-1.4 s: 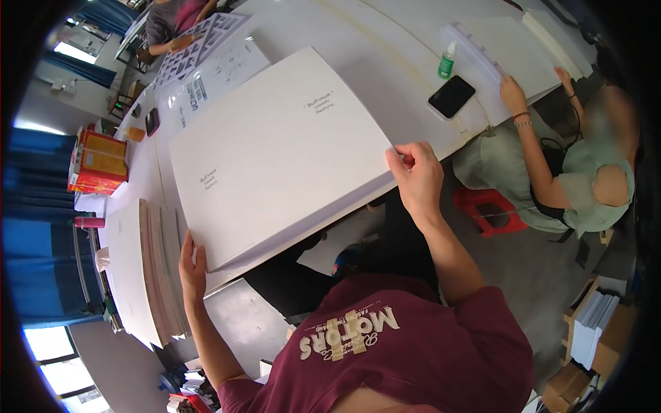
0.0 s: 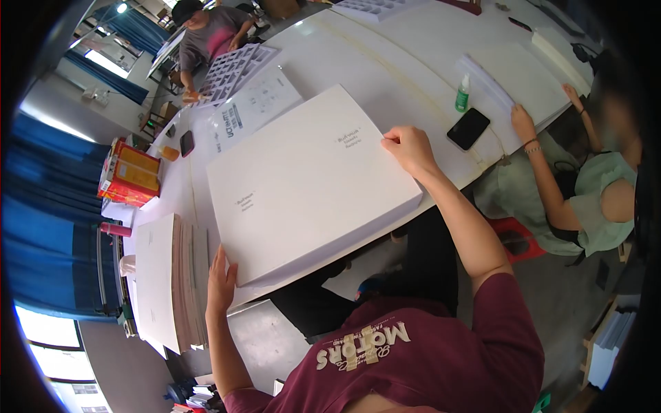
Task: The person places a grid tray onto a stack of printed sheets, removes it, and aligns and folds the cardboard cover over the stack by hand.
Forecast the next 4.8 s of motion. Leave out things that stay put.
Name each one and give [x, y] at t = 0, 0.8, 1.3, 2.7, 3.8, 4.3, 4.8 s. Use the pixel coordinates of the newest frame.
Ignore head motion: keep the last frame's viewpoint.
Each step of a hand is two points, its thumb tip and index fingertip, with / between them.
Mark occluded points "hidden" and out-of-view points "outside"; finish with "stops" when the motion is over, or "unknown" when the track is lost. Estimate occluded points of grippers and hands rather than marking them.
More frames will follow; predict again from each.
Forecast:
white cardboard cover with small printed text: [308, 186] [305, 183] [306, 181] [307, 184] [284, 202] [254, 221] [231, 236]
left hand: [234, 264]/[223, 243] [234, 265]/[223, 244] [234, 266]/[223, 246] [233, 267]/[223, 246] [233, 265]/[223, 250] [230, 277]/[228, 261] [233, 275]/[224, 256]
right hand: [384, 141]/[387, 142] [366, 118]/[376, 118] [360, 108]/[365, 110] [346, 101]/[355, 100] [421, 178]/[421, 167] [354, 232]/[337, 206] [282, 283]/[254, 273]

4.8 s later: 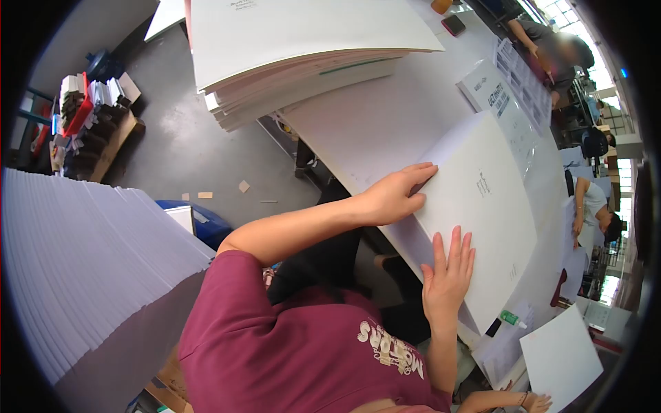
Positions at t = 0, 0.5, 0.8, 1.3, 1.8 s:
white cardboard cover with small printed text: [491, 217] [486, 214] [491, 214] [477, 221] [500, 252]
left hand: [424, 197]/[435, 168] [480, 133]/[476, 120] [482, 120]/[484, 110] [490, 128]/[494, 118] [459, 185]/[467, 155]
right hand: [422, 264]/[436, 234] [420, 275]/[437, 237] [437, 273]/[453, 232] [522, 222]/[535, 216] [492, 317]/[506, 305]

